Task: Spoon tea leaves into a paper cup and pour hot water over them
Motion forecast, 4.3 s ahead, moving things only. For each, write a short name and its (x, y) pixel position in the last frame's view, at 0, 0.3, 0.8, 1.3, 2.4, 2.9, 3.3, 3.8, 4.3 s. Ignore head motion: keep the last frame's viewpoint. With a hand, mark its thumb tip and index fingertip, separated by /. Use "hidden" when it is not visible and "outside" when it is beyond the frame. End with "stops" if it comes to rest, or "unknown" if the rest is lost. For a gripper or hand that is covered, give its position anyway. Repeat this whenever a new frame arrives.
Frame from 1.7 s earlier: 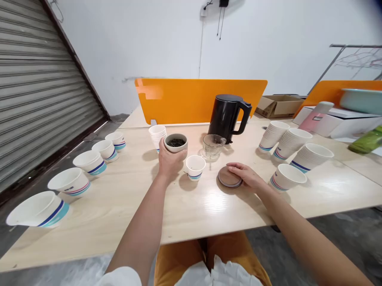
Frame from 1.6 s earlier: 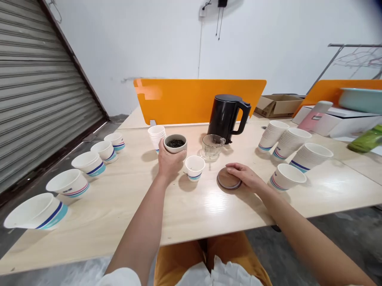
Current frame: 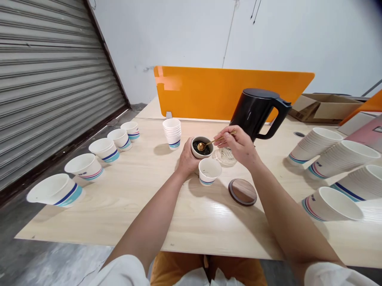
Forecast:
gray ceramic tea canister: (202, 149) (202, 150) (202, 149) (197, 148) (197, 147) (197, 147) (198, 146) (197, 145) (202, 141)
small gold spoon: (213, 141) (212, 142) (213, 138) (239, 136) (216, 172) (214, 167) (218, 163) (253, 138) (240, 147)
left hand: (210, 157)/(201, 141) (210, 157)/(201, 141) (210, 157)/(200, 140) (205, 155)/(195, 140) (206, 155)/(194, 141) (205, 155)/(194, 141) (205, 154)/(193, 141) (204, 155)/(191, 142) (207, 148)/(197, 137)
right hand: (224, 132)/(224, 134) (216, 136)/(218, 137) (229, 129)/(231, 130) (259, 124)/(258, 123) (220, 172)/(213, 172) (224, 167)/(217, 166) (229, 169)/(218, 166) (276, 133)/(272, 135) (251, 142)/(247, 142)

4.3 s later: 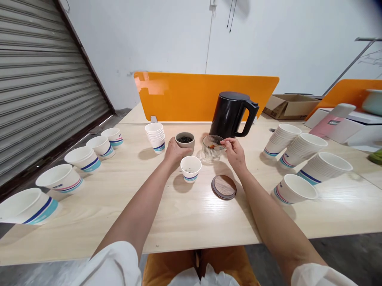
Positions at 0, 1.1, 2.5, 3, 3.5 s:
white paper cup with blue stripes: (191, 168) (191, 168) (186, 164) (183, 169) (184, 173)
black electric kettle: (229, 116) (229, 116) (287, 89) (250, 164) (243, 165)
left hand: (191, 149)/(180, 139) (180, 153)/(172, 145) (193, 176)/(184, 152) (187, 184)/(183, 158) (186, 190)/(186, 163)
right hand: (228, 140)/(225, 141) (241, 136)/(242, 133) (341, 69)/(368, 66) (297, 122)/(315, 117) (274, 125)/(281, 108)

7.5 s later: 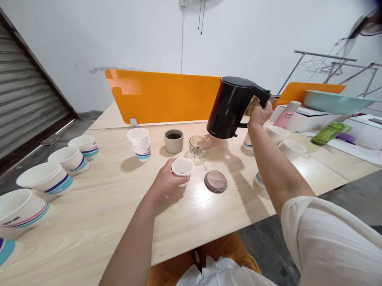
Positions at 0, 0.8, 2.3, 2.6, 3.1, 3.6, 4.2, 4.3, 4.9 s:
black electric kettle: (231, 107) (229, 123) stops
left hand: (187, 177)/(180, 161) (187, 184)/(182, 160) (156, 169)/(157, 167) (161, 174)/(160, 168) (177, 185)/(176, 176) (174, 178)/(175, 178) outside outside (146, 187)/(143, 187)
right hand: (257, 97)/(256, 103) (241, 125)/(256, 117) (213, 158)/(215, 161) stops

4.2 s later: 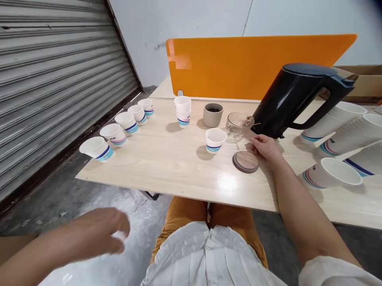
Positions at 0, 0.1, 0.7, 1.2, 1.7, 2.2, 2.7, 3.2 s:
left hand: (120, 234)/(126, 232) (100, 242)/(101, 242) (182, 140)/(179, 140) (193, 136)/(190, 137) (194, 139)/(191, 139) (196, 139)/(190, 142) (193, 139)/(191, 142) (187, 143)/(191, 145)

